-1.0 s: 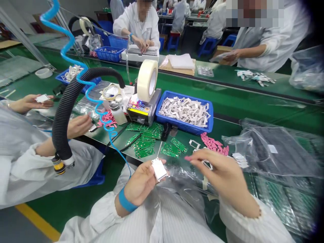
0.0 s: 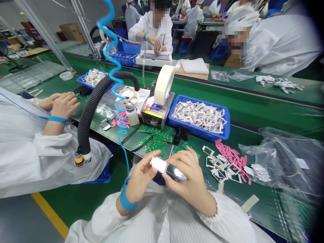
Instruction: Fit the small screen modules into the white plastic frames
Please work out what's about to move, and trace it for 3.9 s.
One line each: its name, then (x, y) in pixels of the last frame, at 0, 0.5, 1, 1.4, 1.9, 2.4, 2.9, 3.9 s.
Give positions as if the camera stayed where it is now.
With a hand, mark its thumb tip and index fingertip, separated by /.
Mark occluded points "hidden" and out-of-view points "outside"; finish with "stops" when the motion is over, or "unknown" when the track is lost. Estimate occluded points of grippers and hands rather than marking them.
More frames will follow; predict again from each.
white plastic frame with screen module: (159, 165) (138, 162) (93, 163) (107, 160) (155, 161) (160, 162) (163, 164) (161, 163)
small piece of clear tape: hidden hidden (156, 124) (151, 128) (160, 160) (165, 157) (173, 158) (169, 157)
left hand: (157, 165)/(159, 153) (132, 168)/(132, 158) (91, 163)/(88, 157) (106, 163)/(104, 156) (154, 163)/(158, 157) (158, 162)/(159, 154) (160, 162)/(162, 156) (160, 161)/(161, 157)
right hand: (164, 171)/(164, 165) (141, 161)/(145, 155) (157, 121)/(156, 122) (153, 126)/(153, 130) (160, 160)/(161, 165) (167, 155)/(167, 160) (169, 160)/(170, 154) (167, 155)/(167, 155)

